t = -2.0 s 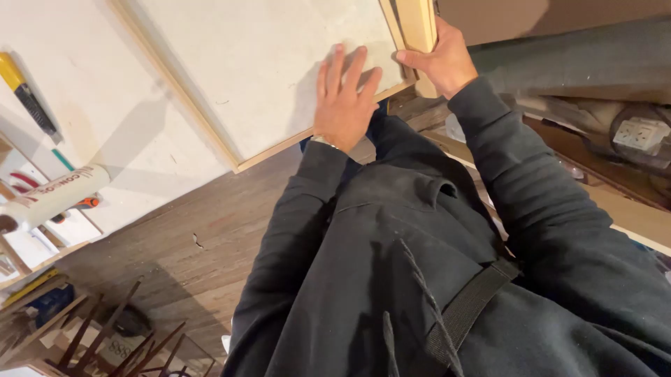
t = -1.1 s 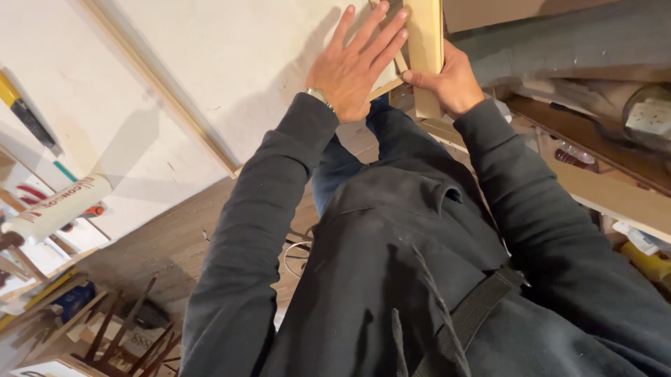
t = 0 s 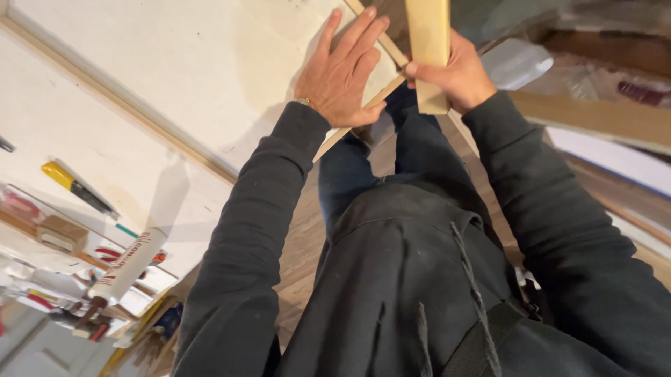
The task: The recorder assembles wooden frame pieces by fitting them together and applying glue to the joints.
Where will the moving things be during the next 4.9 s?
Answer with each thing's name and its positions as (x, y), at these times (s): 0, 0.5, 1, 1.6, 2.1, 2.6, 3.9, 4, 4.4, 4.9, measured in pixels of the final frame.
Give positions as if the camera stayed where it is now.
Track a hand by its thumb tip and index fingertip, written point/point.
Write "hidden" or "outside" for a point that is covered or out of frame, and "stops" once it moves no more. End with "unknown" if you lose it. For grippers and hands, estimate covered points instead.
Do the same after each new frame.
thin rectangular wooden frame: (215, 63) (216, 53) (215, 60) (216, 57) (212, 65) (209, 73) (194, 62) (196, 68) (188, 65) (184, 59)
yellow wooden sanding block: (429, 44) (387, 91) (384, 95) (448, 74) (401, 54) (400, 47) (366, 25) outside outside outside
left hand: (377, 99)/(367, 58) (370, 99)/(365, 51) (378, 100)/(366, 53) (370, 103)/(361, 60) (375, 104)/(354, 55) (375, 100)/(334, 39) (369, 106)/(330, 45) (370, 112)/(331, 49) (371, 105)/(330, 47) (365, 102)/(321, 42)
right hand: (410, 67)/(414, 43) (369, 123)/(359, 99) (358, 125)/(350, 90) (452, 67)/(445, 36) (417, 76)/(404, 34) (417, 76)/(405, 35) (385, 67)/(381, 19) (345, 26)/outside outside (354, 15)/outside

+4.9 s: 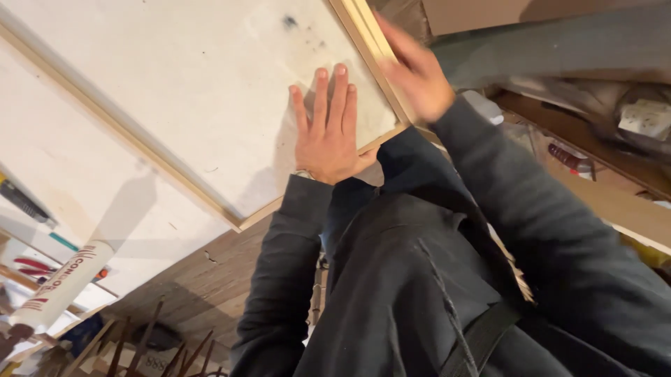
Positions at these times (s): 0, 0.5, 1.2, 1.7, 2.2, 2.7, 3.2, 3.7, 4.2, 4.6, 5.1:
thin rectangular wooden frame: (204, 79) (197, 64) (192, 62) (190, 59) (187, 66) (191, 57) (211, 83) (202, 67) (223, 64) (223, 85) (227, 92)
yellow wooden sanding block: (372, 44) (386, 54) (401, 99) (343, 19) (362, 44) (409, 136) (404, 192) (412, 121) (383, 34) (371, 31) (371, 89)
left hand: (376, 141)/(347, 84) (374, 143)/(351, 85) (378, 143)/(349, 90) (368, 148)/(343, 95) (373, 145)/(342, 92) (365, 144)/(348, 96) (352, 137)/(383, 76) (350, 111)/(359, 51) (368, 157)/(367, 111) (175, 161)/(129, 169) (151, 143)/(144, 137)
right hand: (382, 66)/(375, 19) (401, 79)/(385, 39) (410, 116)/(407, 79) (373, 70)/(367, 26) (381, 91)/(381, 44) (421, 166)/(416, 132) (408, 205)/(411, 180) (406, 110)/(409, 93) (375, 54)/(367, 41) (367, 56)/(363, 38) (355, 116)/(359, 75)

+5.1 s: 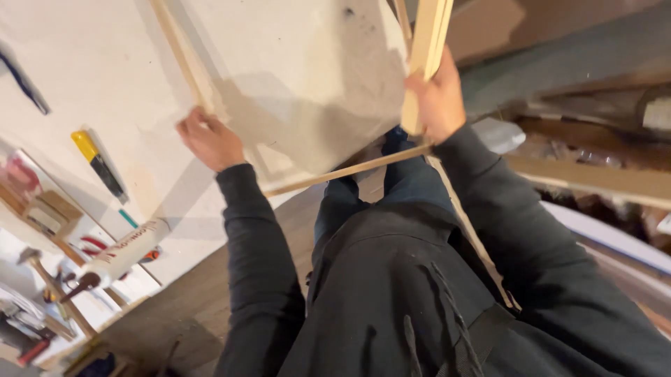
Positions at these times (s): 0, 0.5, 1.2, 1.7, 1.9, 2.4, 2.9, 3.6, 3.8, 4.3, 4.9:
thin rectangular wooden frame: (288, 63) (233, 59) (252, 50) (254, 64) (258, 67) (251, 77) (265, 72) (276, 77) (272, 79) (260, 91) (263, 99)
yellow wooden sanding block: (427, 58) (294, 170) (356, 87) (404, 23) (412, 28) (411, 42) (414, 44) (420, 56) (421, 60) (419, 55) (433, 78)
left hand: (208, 116)/(203, 110) outside (166, 141)/(144, 139) (191, 169)/(180, 159) (193, 172)/(181, 164) (388, 140)/(373, 99) (400, 117)/(397, 75) (409, 118)/(383, 68) (409, 121)/(383, 71) (407, 116)/(382, 67) (404, 114)/(380, 68)
right hand: (409, 85)/(416, 46) (297, 203)/(293, 161) (389, 26)/(404, 18) (398, 50)/(408, 16) (395, 51)/(405, 17) (389, 56)/(399, 30) (393, 55)/(406, 28) (418, 46)/(411, 21) (419, 55)/(413, 29) (420, 49)/(417, 33) (436, 81)/(435, 61)

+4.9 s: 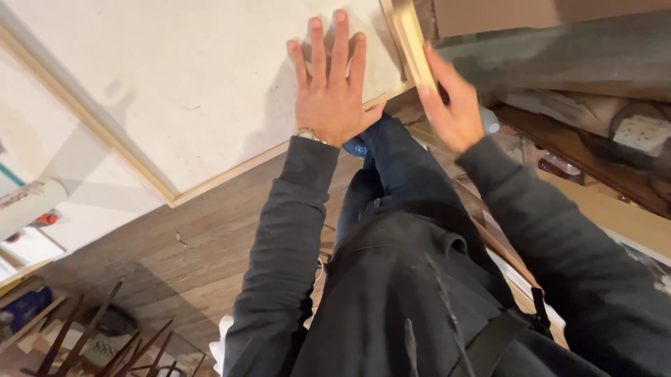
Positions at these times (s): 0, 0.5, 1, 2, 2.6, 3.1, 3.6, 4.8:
thin rectangular wooden frame: (199, 58) (200, 60) (200, 60) (187, 10) (189, 11) (183, 11) outside (246, 3)
yellow wooden sanding block: (417, 58) (390, 21) (396, 12) outside (419, 31) (406, 5) outside (341, 52)
left hand: (379, 95)/(355, 35) (377, 97)/(354, 36) (379, 96)/(357, 32) (387, 90)/(359, 21) (382, 94)/(359, 29) (383, 95)/(355, 30) (377, 95)/(347, 31) (308, 131)/(306, 77)
right hand: (421, 62)/(423, 35) (392, 33)/(398, 13) unknown

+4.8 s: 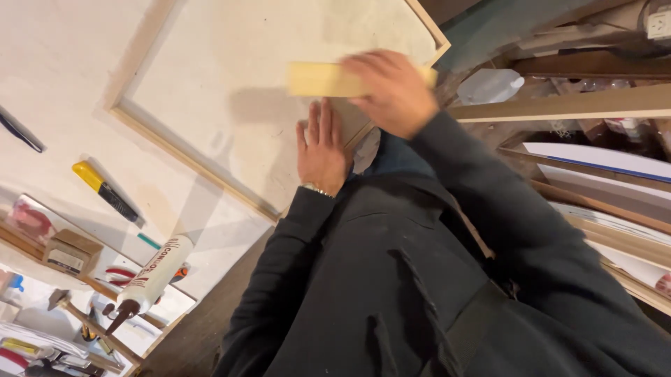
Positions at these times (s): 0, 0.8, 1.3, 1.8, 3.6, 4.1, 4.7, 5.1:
thin rectangular wooden frame: (278, 73) (275, 68) (277, 70) (276, 68) (296, 62) (289, 48) (248, 58) (233, 63)
yellow wooden sanding block: (356, 80) (317, 79) stops
left hand: (347, 150)/(334, 109) (338, 141)/(334, 114) (341, 144)/(336, 113) (335, 145)/(314, 119) (212, 154)/(200, 143) unknown
right hand: (355, 100)/(347, 61) outside (468, 10)/(452, 23) outside/(454, 10) outside (418, 133)/(416, 131) (412, 142)/(404, 139) (439, 121)/(435, 115)

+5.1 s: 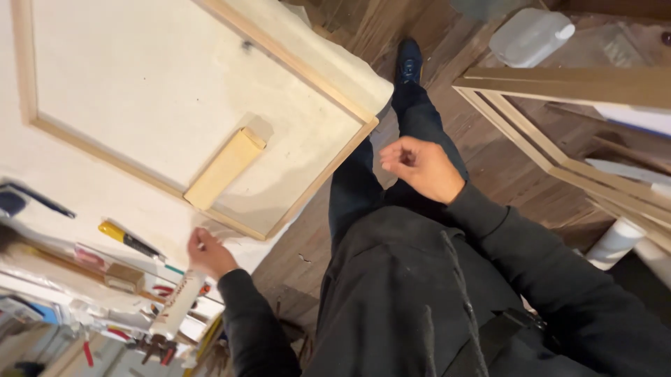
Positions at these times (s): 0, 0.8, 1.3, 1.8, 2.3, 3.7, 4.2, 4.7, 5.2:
thin rectangular wooden frame: (189, 99) (209, 121) (240, 127) (230, 123) (232, 119) (246, 124) (248, 125) (245, 124) (235, 119)
yellow wooden sanding block: (224, 169) (224, 169) (221, 157) (223, 140) stops
left hand: (201, 231)/(197, 228) (255, 226)/(238, 223) (228, 182)/(201, 156) (223, 200)/(192, 200) (251, 221)/(234, 218) (341, 155)/(302, 132) (339, 147)/(311, 120) stops
right hand: (388, 165)/(386, 157) (374, 113)/(372, 101) (372, 112)/(371, 94) (365, 120)/(365, 97) (336, 98)/(343, 82) (362, 94)/(347, 72) (369, 104)/(348, 73) (364, 116)/(344, 70) (347, 88)/(348, 70)

